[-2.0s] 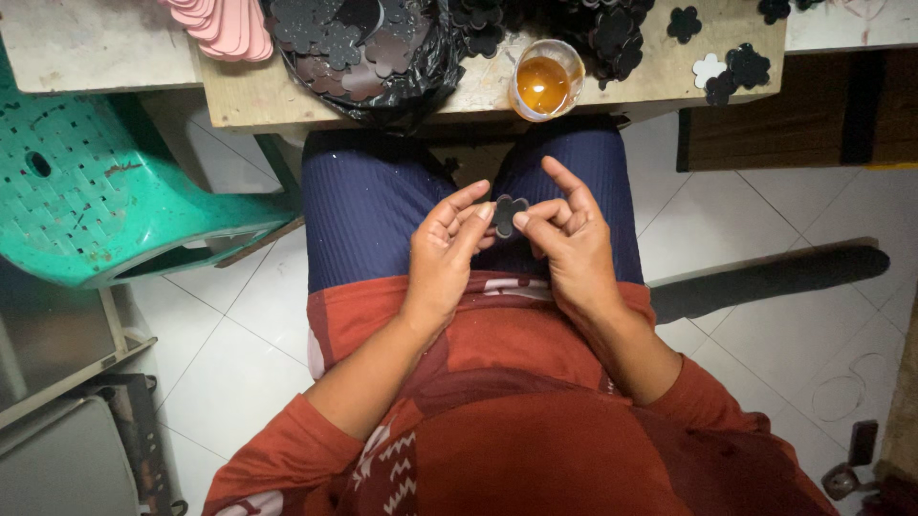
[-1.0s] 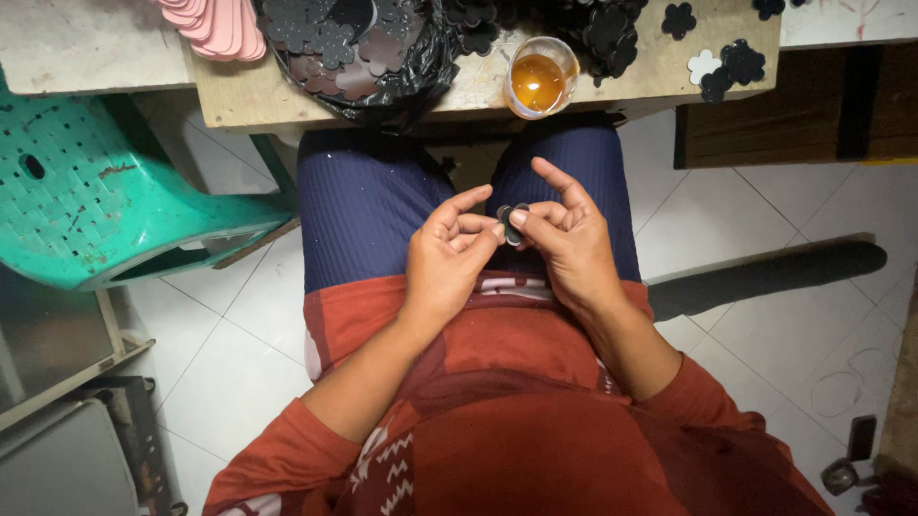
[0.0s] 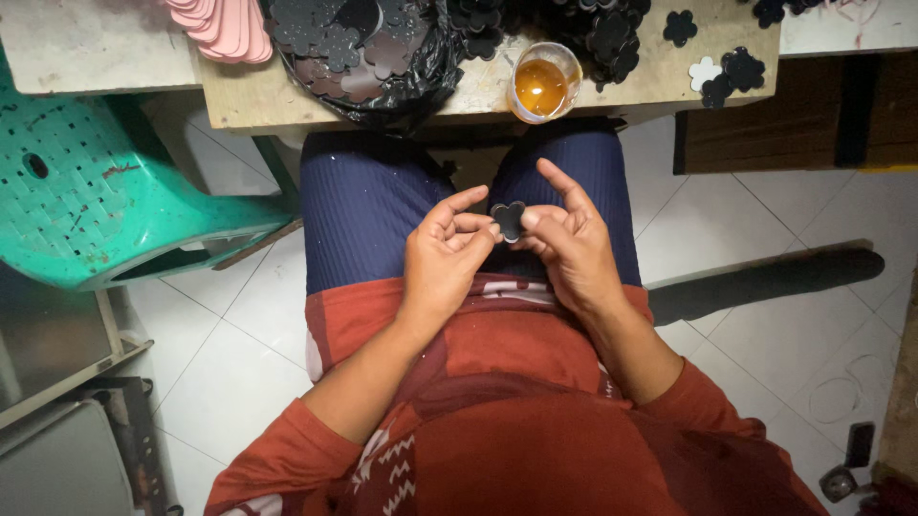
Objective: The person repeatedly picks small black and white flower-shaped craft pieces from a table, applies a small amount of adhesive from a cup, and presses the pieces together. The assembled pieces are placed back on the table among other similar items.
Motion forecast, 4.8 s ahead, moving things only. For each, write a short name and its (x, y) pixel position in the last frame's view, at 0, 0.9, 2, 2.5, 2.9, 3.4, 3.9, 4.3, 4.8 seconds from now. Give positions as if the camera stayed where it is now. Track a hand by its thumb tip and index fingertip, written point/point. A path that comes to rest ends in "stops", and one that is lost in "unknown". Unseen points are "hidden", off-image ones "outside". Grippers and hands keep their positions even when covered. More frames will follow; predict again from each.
black flower-shaped piece: (508, 221) (498, 223) (506, 219) (596, 103) (710, 53) (706, 37) stops
black flower piece with white back: hidden hidden hidden hidden hidden hidden hidden (703, 89) (533, 221)
left hand: (493, 229)/(483, 190) (501, 229)/(490, 190) (502, 220)/(499, 190) (486, 190)/(480, 160) (470, 182)/(477, 181) (490, 182)/(495, 175) (490, 181)/(495, 175) (520, 190)/(522, 172) (455, 173)/(473, 166)
right hand: (530, 216)/(543, 167) (528, 225)/(546, 167) (526, 225)/(549, 156) (622, 97)/(701, 24) (728, 3)/outside (740, 53)/outside (720, 37)/outside (734, 79)/(807, 22) (554, 210)/(583, 143)

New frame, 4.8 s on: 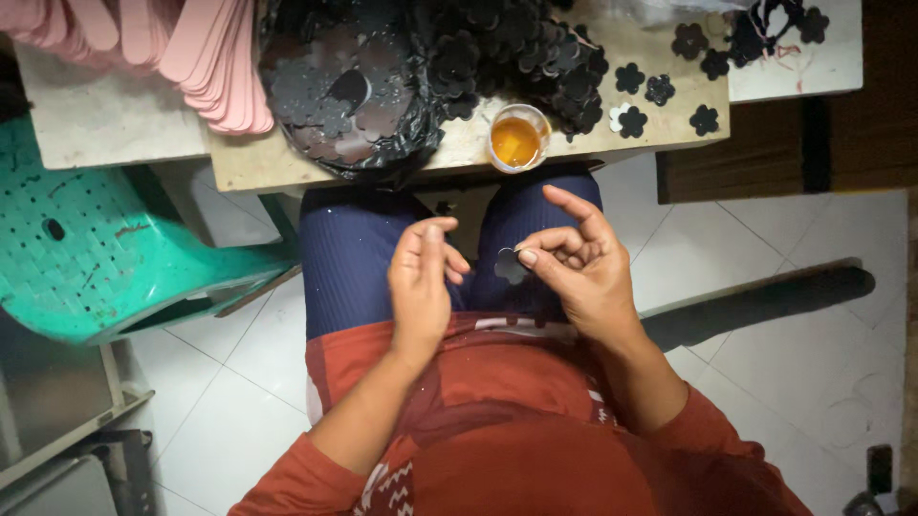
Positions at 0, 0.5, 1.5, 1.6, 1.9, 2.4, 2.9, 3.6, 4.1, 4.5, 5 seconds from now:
black flower piece with white back: (511, 265) (478, 257) (472, 247) (475, 253) (470, 255) (461, 251) (460, 246) (473, 268) stops
left hand: (437, 225)/(454, 218) (480, 268)/(476, 243) (467, 253)/(473, 243) (466, 255)/(473, 251) (467, 253)/(474, 238) (454, 240)/(458, 221) (443, 242)/(439, 204) (457, 267)/(453, 222) stops
right hand: (528, 254)/(550, 193) (499, 253)/(523, 191) (486, 176)/(507, 137) (483, 175)/(505, 139) (479, 169)/(504, 134) (502, 190)/(530, 161) (547, 282)/(543, 262) (495, 285)/(472, 268) (492, 293)/(467, 273) (527, 293)/(496, 280) (507, 302)/(471, 276)

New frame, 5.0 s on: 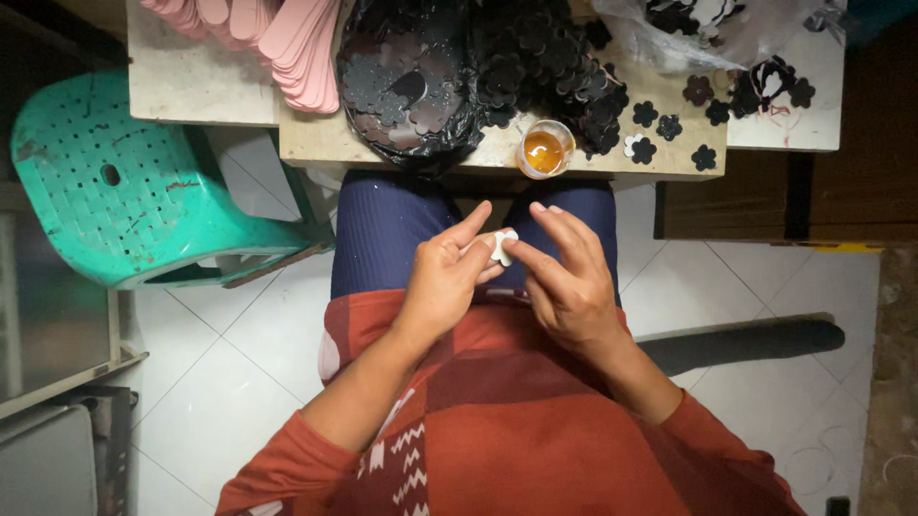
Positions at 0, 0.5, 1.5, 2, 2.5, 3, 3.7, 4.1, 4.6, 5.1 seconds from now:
black flower piece with white back: (503, 247) (504, 233) (507, 201) (509, 200) (500, 191) (502, 184) (519, 207) (517, 216) (512, 215) (508, 219)
dark brown flower-shaped piece: hidden hidden hidden (400, 107) (402, 85) (409, 130) (495, 204) (505, 209) (510, 213) (507, 219)
left hand: (490, 238)/(488, 204) (490, 224)/(487, 193) (465, 169)/(460, 183) (399, 111)/(386, 109) (388, 80)/(396, 75) (406, 109)/(406, 107) (470, 168)/(499, 161) (487, 174)/(508, 169) (489, 179)/(509, 175) (492, 185)/(505, 178)
right hand: (534, 270)/(512, 241) (535, 262)/(511, 234) (531, 210)/(544, 163) (533, 207)/(547, 160) (524, 199)/(542, 145) (524, 195)/(541, 140) (543, 202)/(556, 152) (545, 205)/(553, 156) (541, 208)/(550, 157) (535, 213)/(548, 161)

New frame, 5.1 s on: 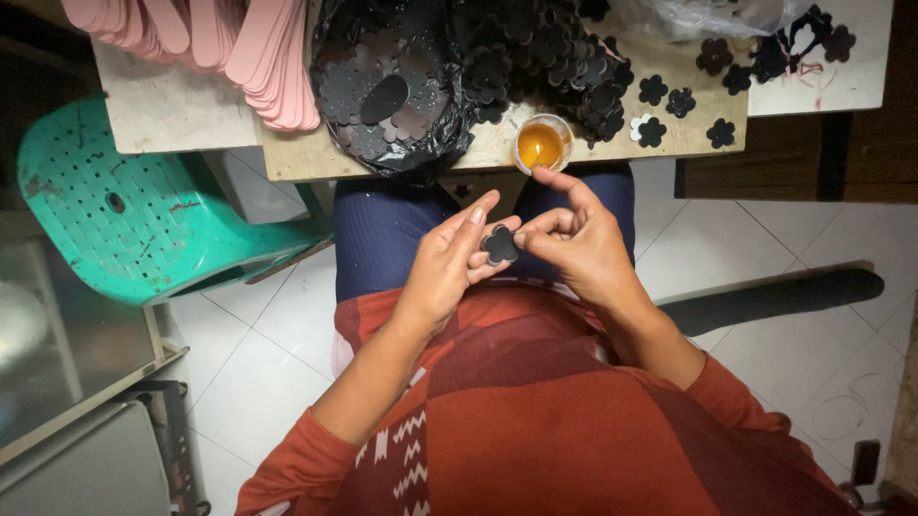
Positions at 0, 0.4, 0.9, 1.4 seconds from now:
black flower piece with white back: (499, 244) (502, 244) (508, 223) (509, 223)
dark brown flower-shaped piece: (498, 244) (501, 244) (508, 224) (509, 224)
left hand: (478, 213)/(495, 195) (496, 232)/(492, 191) (497, 227)/(474, 175) (496, 226)/(473, 177)

